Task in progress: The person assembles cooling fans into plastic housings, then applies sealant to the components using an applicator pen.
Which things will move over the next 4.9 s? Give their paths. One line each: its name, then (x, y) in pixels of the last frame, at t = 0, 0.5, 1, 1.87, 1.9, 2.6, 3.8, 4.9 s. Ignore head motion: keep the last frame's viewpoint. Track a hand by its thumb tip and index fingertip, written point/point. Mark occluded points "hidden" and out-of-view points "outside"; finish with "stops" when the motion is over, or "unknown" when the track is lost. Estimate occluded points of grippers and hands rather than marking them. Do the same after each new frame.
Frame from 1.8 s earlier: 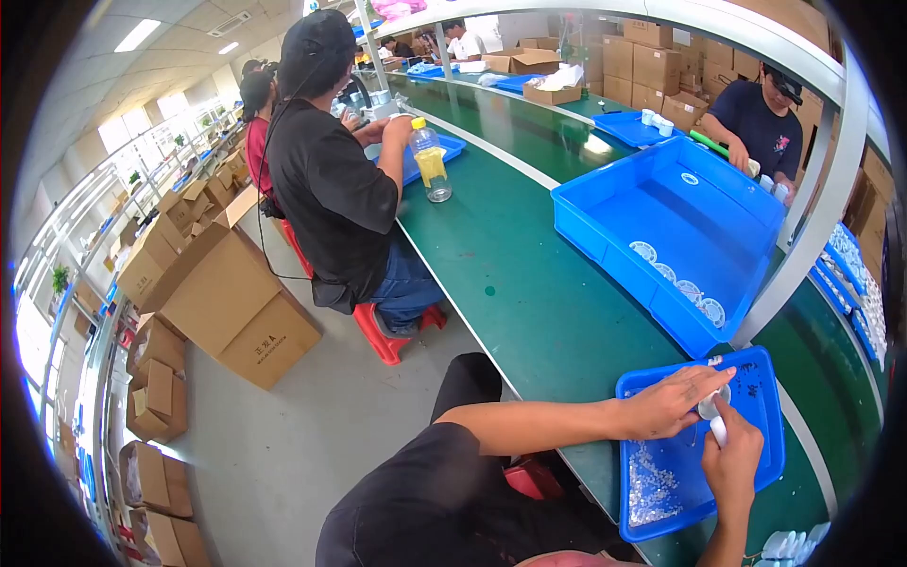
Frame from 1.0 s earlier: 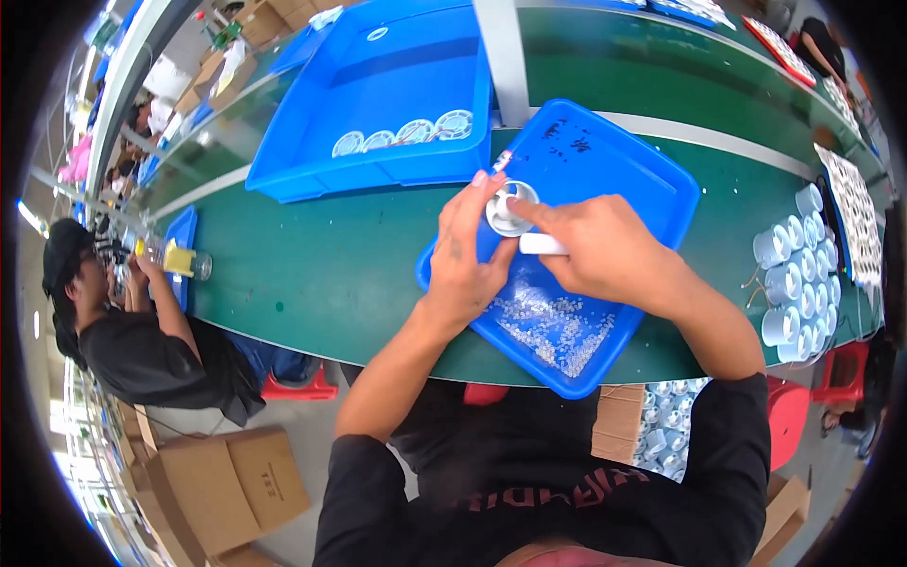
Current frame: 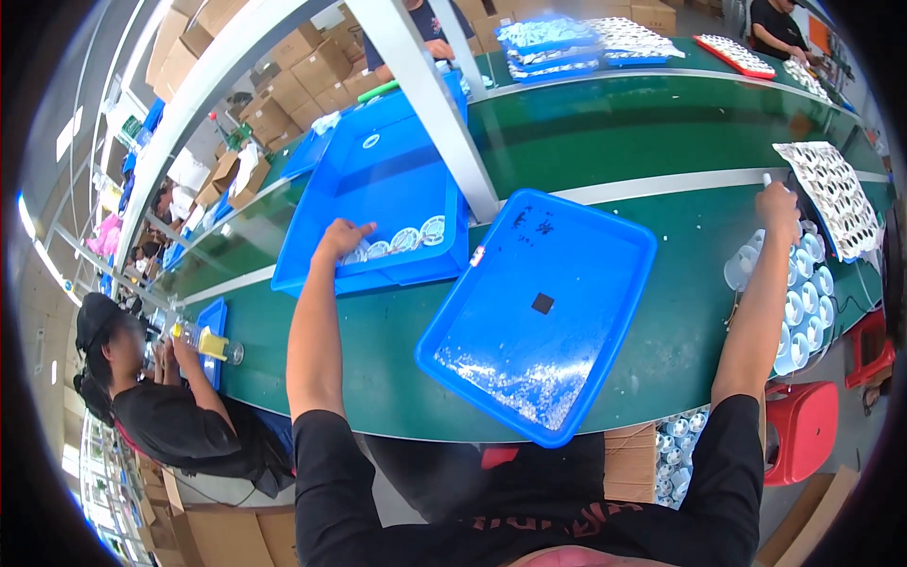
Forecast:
white applicator pen: (767, 181) (756, 186) (540, 306) (560, 333) (561, 334) (594, 271) (567, 325) (561, 352)
pale blue fan housing: (366, 224) (400, 213) stops
pale blue fan housing: hidden (784, 193) (467, 332) (422, 300) (424, 300) (445, 289) (433, 301) (438, 299)
left hand: (374, 228)/(355, 239) (382, 224)/(368, 202) (443, 295)/(486, 279) (395, 296)/(432, 271) (399, 294)/(434, 270) (430, 302)/(440, 268) (404, 285)/(445, 280) (413, 286)/(447, 280)
right hand: (764, 202)/(770, 189) (761, 200)/(762, 188) (512, 293)/(497, 282) (532, 347)/(539, 335) (532, 348)/(539, 337) (572, 294)/(574, 290) (536, 338)/(538, 329) (544, 361)/(545, 350)

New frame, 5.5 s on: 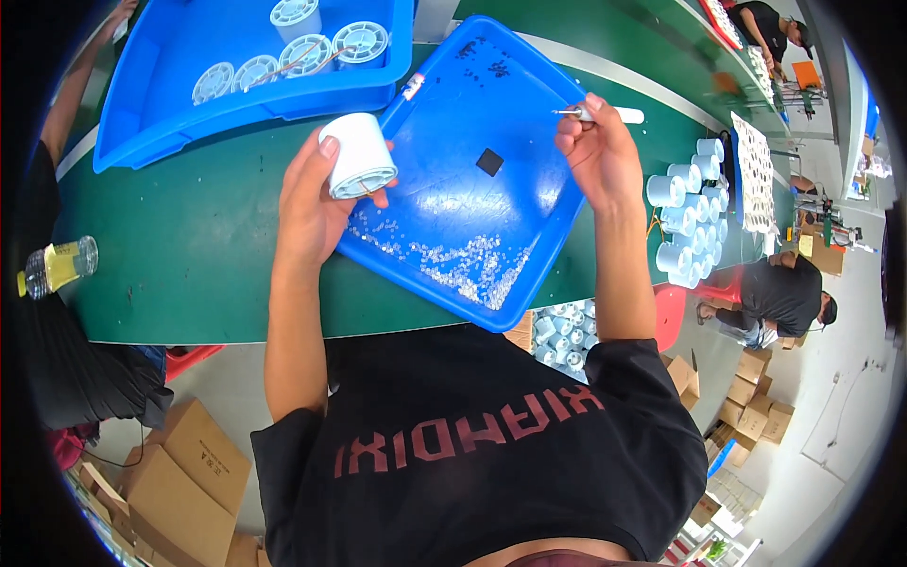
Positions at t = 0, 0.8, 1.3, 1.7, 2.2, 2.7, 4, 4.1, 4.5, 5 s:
white applicator pen: (607, 115) (608, 157) (596, 168) (603, 77) (555, 35) (546, 32) (478, 191) (466, 192) (455, 185) (416, 194)
pale blue fan housing: (357, 155) (448, 240) (445, 237) (380, 172) (383, 173) (383, 174) (362, 141) stops
left hand: (326, 136)/(365, 124) (457, 275)/(467, 177) (460, 265)/(468, 158) (388, 174)/(388, 119) (375, 164)/(389, 128) (376, 165)/(388, 128) (324, 132)/(360, 120) (325, 132)/(360, 122) (332, 135)/(364, 128) (329, 141)/(355, 136)
right hand: (595, 98)/(585, 106) (586, 150)/(575, 144) (572, 161)/(559, 154) (569, 65)/(571, 64) (524, 41)/(533, 47) (518, 44)/(530, 46) (463, 199)/(486, 179) (449, 201)/(471, 185) (438, 194)/(459, 179) (403, 220)/(428, 190)

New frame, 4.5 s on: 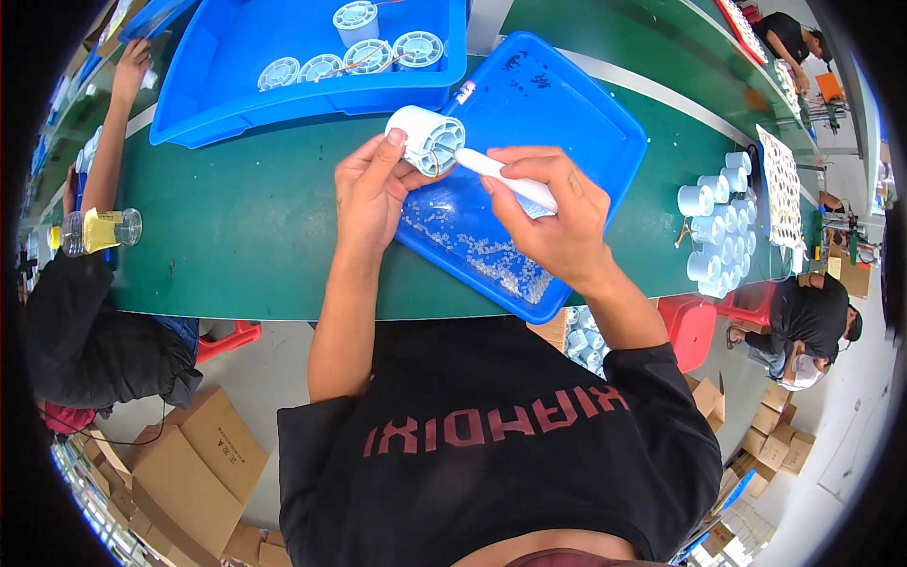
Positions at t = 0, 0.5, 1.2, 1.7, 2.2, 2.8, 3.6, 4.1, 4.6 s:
white applicator pen: (505, 177) (469, 185) (555, 205) (486, 229) (642, 178) (597, 186) (535, 199) (529, 204) (622, 165)
pale blue fan housing: (425, 140) (421, 143) (401, 135) (441, 162) (286, 70) hidden hidden hidden (312, 47)
pale blue fan housing: (694, 200) (694, 200) (694, 200) (694, 200) (694, 200) (692, 196) (390, 140) (391, 138) (402, 157)
left hand: (394, 129)/(421, 127) (391, 135)/(413, 134) (409, 152)/(363, 105) (439, 187)/(424, 136) (310, 82)/(250, 66) (350, 23)/(326, 14) (340, 127)/(411, 103) (344, 124)/(413, 104) (381, 147)/(424, 111)
right hand: (489, 186)/(509, 171) (456, 208)/(481, 180) (514, 213)/(541, 178) (485, 226)/(460, 171) (628, 173)/(624, 146) (691, 202)/(703, 203) (503, 183)/(515, 197) (496, 193)/(516, 201) (601, 150)/(605, 169)

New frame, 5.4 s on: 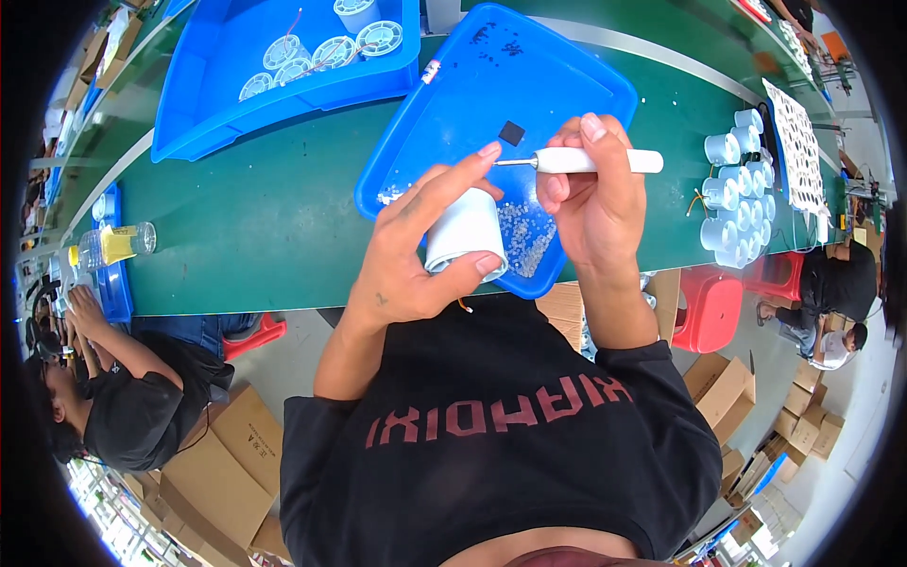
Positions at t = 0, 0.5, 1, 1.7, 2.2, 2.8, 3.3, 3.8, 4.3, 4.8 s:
white applicator pen: (588, 160) (587, 88) (535, 36) (533, 41) (534, 42) (551, 58) (561, 98) (560, 104) stops
pale blue fan housing: (463, 232) (428, 188) (376, 138) (374, 139) hidden hidden hidden hidden (376, 142) hidden
left hand: (491, 262)/(493, 153) (445, 183)/(424, 101) (356, 132)/(382, 86) (358, 128)/(384, 90) unknown
right hand: (597, 120)/(587, 149) (585, 61)/(572, 71) (511, 40)/(522, 46) (509, 42)/(523, 51) (510, 45)/(525, 53) (523, 59)/(537, 63) (531, 96)/(545, 107) (531, 101)/(545, 111) stops

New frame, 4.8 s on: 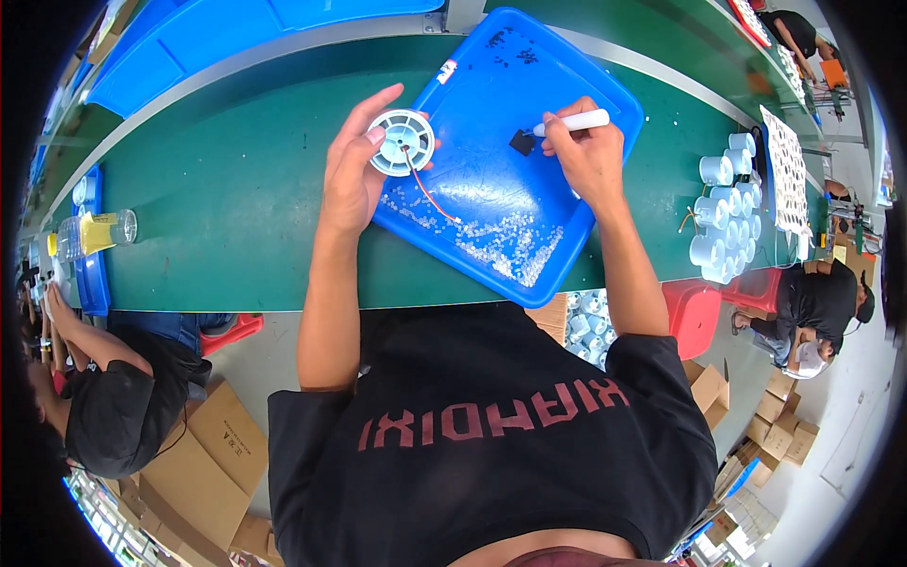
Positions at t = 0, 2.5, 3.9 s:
white applicator pen: (571, 123) (596, 127) (598, 149)
pale blue fan housing: hidden (443, 191) (476, 209)
right hand: (544, 118)/(557, 128) (600, 114)/(590, 120) (604, 137)/(587, 140)

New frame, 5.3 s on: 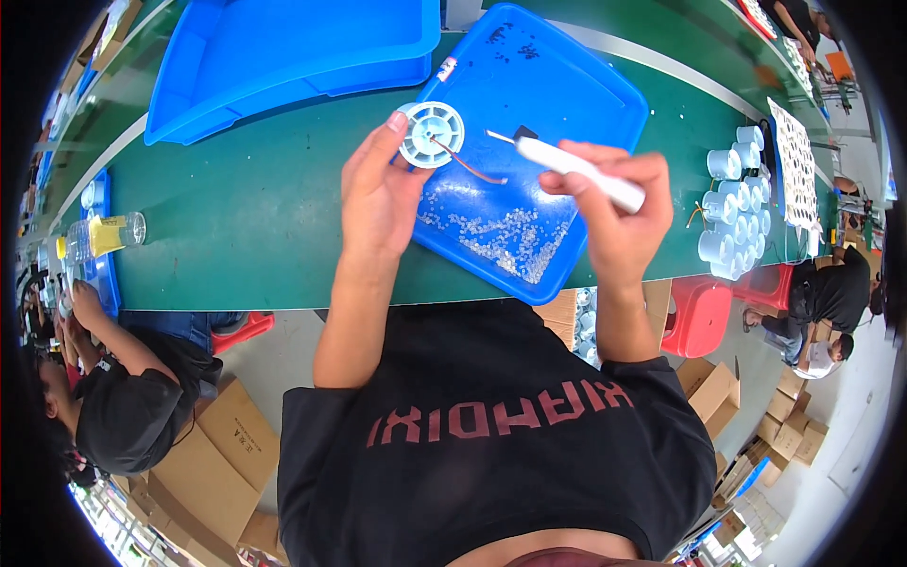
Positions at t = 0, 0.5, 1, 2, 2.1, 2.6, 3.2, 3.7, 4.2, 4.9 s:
white applicator pen: (574, 170) (516, 188) (473, 191) (503, 197) (562, 242) (503, 235) (502, 235) (551, 192) (545, 156) (524, 179)
pale blue fan housing: (429, 135) (431, 141) (430, 137) (385, 125) (380, 131) (424, 184) (438, 194) (457, 187) (475, 179) (419, 170)
left hand: (390, 118)/(414, 112) (424, 136)/(388, 117) (393, 107)/(385, 105) (371, 113)/(344, 103) (399, 123)/(327, 98) (454, 199)/(389, 183) (462, 204)/(410, 211) (467, 212)/(447, 176) (492, 207)/(478, 150) (423, 173)/(407, 138)
right hand: (570, 176)/(602, 163) (503, 192)/(534, 184) (458, 209)/(486, 184) (492, 224)/(517, 190) (543, 250)/(561, 214) (475, 225)/(432, 180) (495, 231)/(457, 208) (508, 202)/(475, 180) (504, 154)/(493, 133) (483, 173)/(469, 162)

